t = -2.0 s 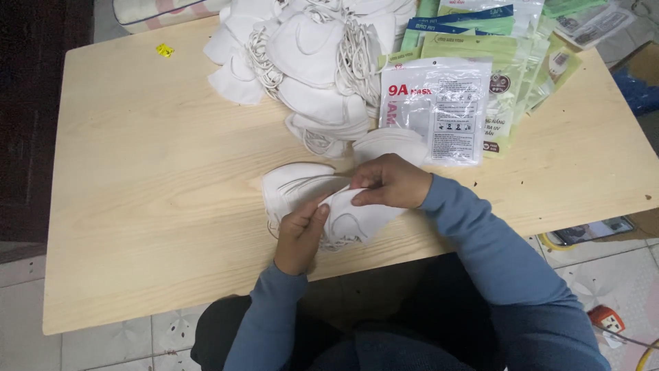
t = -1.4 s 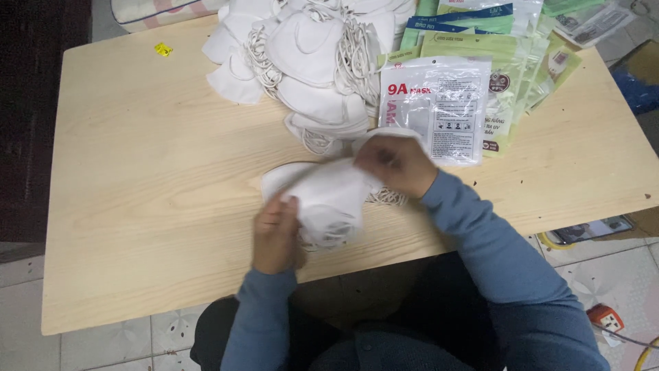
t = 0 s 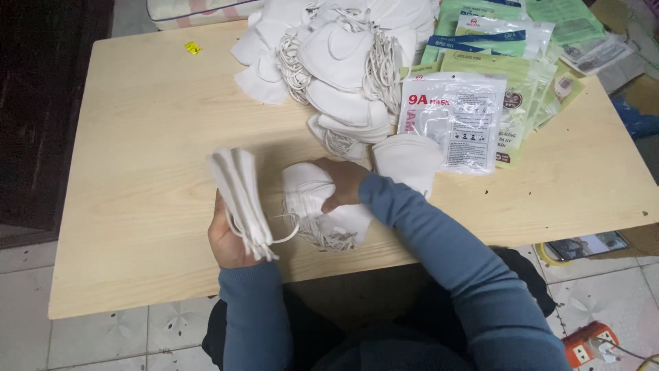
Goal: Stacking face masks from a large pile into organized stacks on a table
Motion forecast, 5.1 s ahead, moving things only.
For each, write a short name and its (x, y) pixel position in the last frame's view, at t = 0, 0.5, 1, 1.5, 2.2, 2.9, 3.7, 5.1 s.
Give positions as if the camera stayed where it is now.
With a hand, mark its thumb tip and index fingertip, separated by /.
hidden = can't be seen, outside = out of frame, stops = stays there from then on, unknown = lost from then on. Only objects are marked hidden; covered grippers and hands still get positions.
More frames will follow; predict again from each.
small bunch of white masks: (242, 201) (309, 198) (353, 202) (364, 194) (367, 212) (358, 193) (362, 191) (372, 203)
thick stack of white masks: (321, 203) (390, 160) (397, 150) stops
white folded mask: hidden hidden hidden hidden (383, 213) (399, 142) (408, 145) hidden
left hand: (224, 196)/(225, 164) (266, 188)/(276, 176) (331, 190)/(334, 178) (347, 176)/(352, 164) (343, 189)/(354, 183) (325, 182)/(333, 176) (336, 182)/(338, 173) (344, 184)/(343, 167)
right hand: (316, 212)/(308, 160) (392, 167)/(389, 117) (395, 159)/(399, 125) (398, 148)/(398, 140) (373, 187)/(372, 177) (403, 152)/(406, 137) (414, 150)/(423, 132) (410, 161)/(416, 134)

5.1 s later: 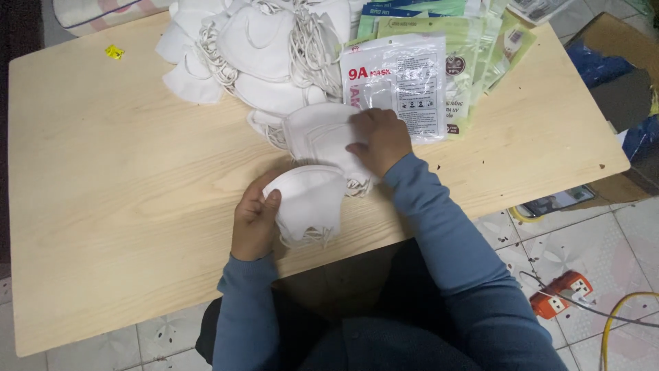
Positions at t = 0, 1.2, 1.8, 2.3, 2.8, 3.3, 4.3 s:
small bunch of white masks: (307, 202) (307, 203) (291, 196) (293, 202) (304, 206) (296, 205) (296, 209)
white folded mask: (332, 134) (316, 202) (292, 192) hidden hidden hidden hidden
white folded mask: hidden hidden (331, 135) (340, 144) (311, 203) (298, 201) hidden
white folded mask: hidden hidden hidden hidden hidden (326, 136) (321, 187)
left hand: (273, 188)/(272, 169) (285, 189)/(286, 182) (257, 187)/(261, 180) (262, 186)/(268, 180) (265, 186)/(282, 192) (264, 189)/(270, 182) (271, 189)/(280, 187)
right hand: (351, 148)/(353, 118) (309, 178)/(310, 168) (350, 148)/(352, 132) (357, 134)/(361, 119) (311, 191)/(310, 173) (331, 148)/(330, 130) (325, 168)/(323, 162)

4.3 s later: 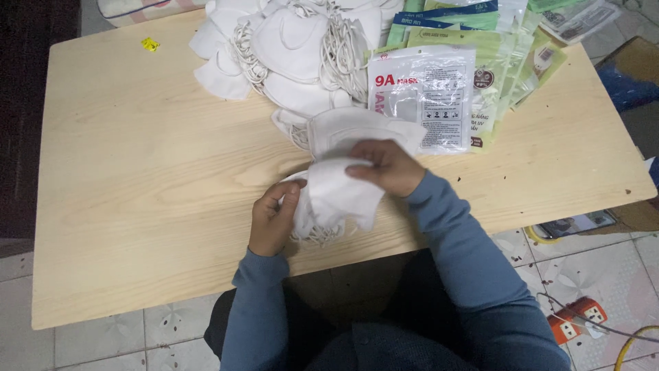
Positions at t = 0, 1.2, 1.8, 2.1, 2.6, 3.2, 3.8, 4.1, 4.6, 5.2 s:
small bunch of white masks: (317, 209) (311, 195) (320, 202) (321, 197) (314, 199) (315, 199) (311, 203) (323, 203) (322, 201) (318, 198)
white folded mask: (343, 190) (313, 189) hidden hidden hidden hidden hidden hidden hidden hidden
white folded mask: hidden (360, 141) (328, 191) (323, 191) (316, 192) (317, 193) hidden hidden hidden hidden
white folded mask: hidden hidden hidden hidden (350, 137) (350, 140) (350, 166) (326, 196) (325, 196) hidden
white folded mask: hidden hidden hidden hidden hidden hidden hidden hidden (349, 137) (363, 146)
left hand: (294, 188)/(303, 186) (280, 184)/(287, 178) (284, 180)/(296, 168) (282, 181)/(292, 170) (279, 181)/(290, 172) (281, 181)/(291, 172) stops
right hand: (348, 171)/(346, 165) (384, 127)/(387, 123) (339, 160)/(342, 153) (339, 156)/(341, 152) (372, 142)/(376, 128) (371, 151)/(374, 140) (361, 160)/(365, 139) (332, 183)/(333, 166) (361, 146)/(364, 123) (379, 127)/(383, 122)

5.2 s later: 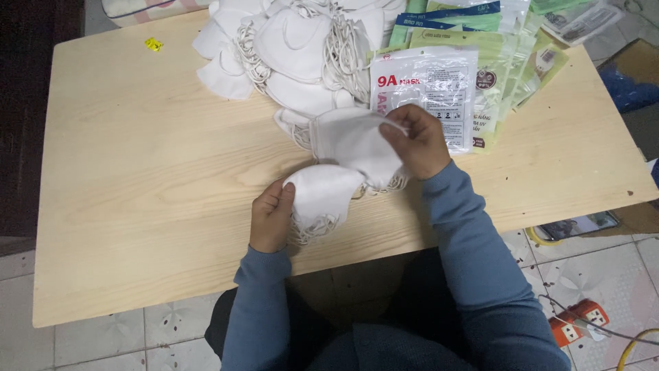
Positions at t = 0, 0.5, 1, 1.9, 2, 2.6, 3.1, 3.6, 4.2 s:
white folded mask: (366, 146) (334, 192) (326, 196) hidden hidden hidden hidden hidden hidden
white folded mask: hidden hidden (352, 137) (362, 167) (365, 163) (328, 200) hidden hidden hidden
white folded mask: hidden hidden hidden hidden hidden hidden (346, 139) (344, 173) (325, 195)
left hand: (288, 182)/(296, 174) (290, 181)/(300, 172) (292, 183)/(299, 173) (286, 182)/(299, 178) (280, 181)/(296, 179) (294, 190)/(300, 188) (295, 186)/(303, 180) (282, 179)/(295, 172) (289, 182)/(298, 174)
right hand: (381, 127)/(386, 122) (344, 165)/(344, 156) (368, 146)/(373, 126) (371, 141)/(370, 135) (378, 137)/(379, 128) (346, 142)/(350, 129) (362, 129)/(366, 115) (359, 145)/(358, 139) (352, 140)/(353, 126)

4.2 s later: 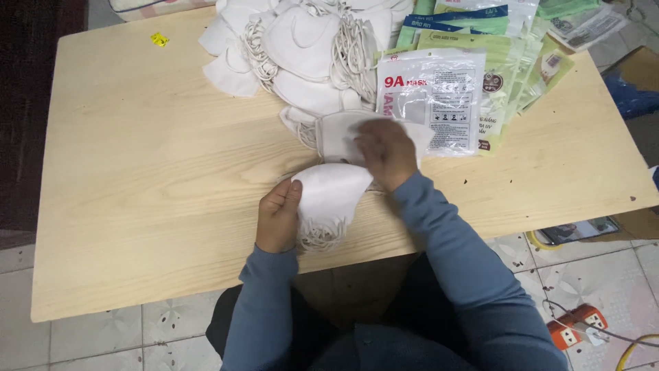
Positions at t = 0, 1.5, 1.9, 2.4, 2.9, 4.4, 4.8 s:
white folded mask: hidden (365, 146) (337, 183) (327, 188) (336, 188) (334, 203) hidden
left hand: (294, 181)/(304, 172) (294, 179)/(305, 175) (288, 178)/(303, 176) (288, 177)/(306, 178) (284, 175)/(301, 178) (311, 200)/(325, 190) (315, 196)/(321, 186)
right hand: (358, 140)/(359, 126) (387, 126)/(392, 118) (359, 153)/(360, 144) (347, 160)/(346, 155) (355, 157)/(355, 151) (370, 140)/(377, 125) (384, 120)/(393, 115)

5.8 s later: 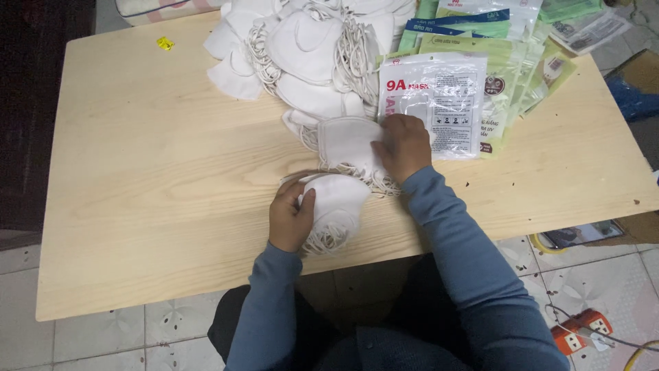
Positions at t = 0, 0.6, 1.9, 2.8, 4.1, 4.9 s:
small bunch of white masks: (333, 209) (324, 202) (329, 202) (332, 209) (336, 214) (372, 216)
white folded mask: (352, 142) (365, 147) (331, 183) hidden hidden hidden
white folded mask: hidden hidden hidden (366, 138) (345, 189) hidden
left hand: (312, 187)/(315, 186) (291, 180)/(299, 175) (292, 185)/(299, 181) (307, 195)/(317, 186) (303, 189)/(315, 185) (346, 198)/(348, 205)
right hand: (376, 143)/(382, 124) (392, 122)/(395, 119) (350, 155)/(349, 152) (388, 120)/(397, 109) (368, 160)/(365, 154) (395, 153)/(413, 111)

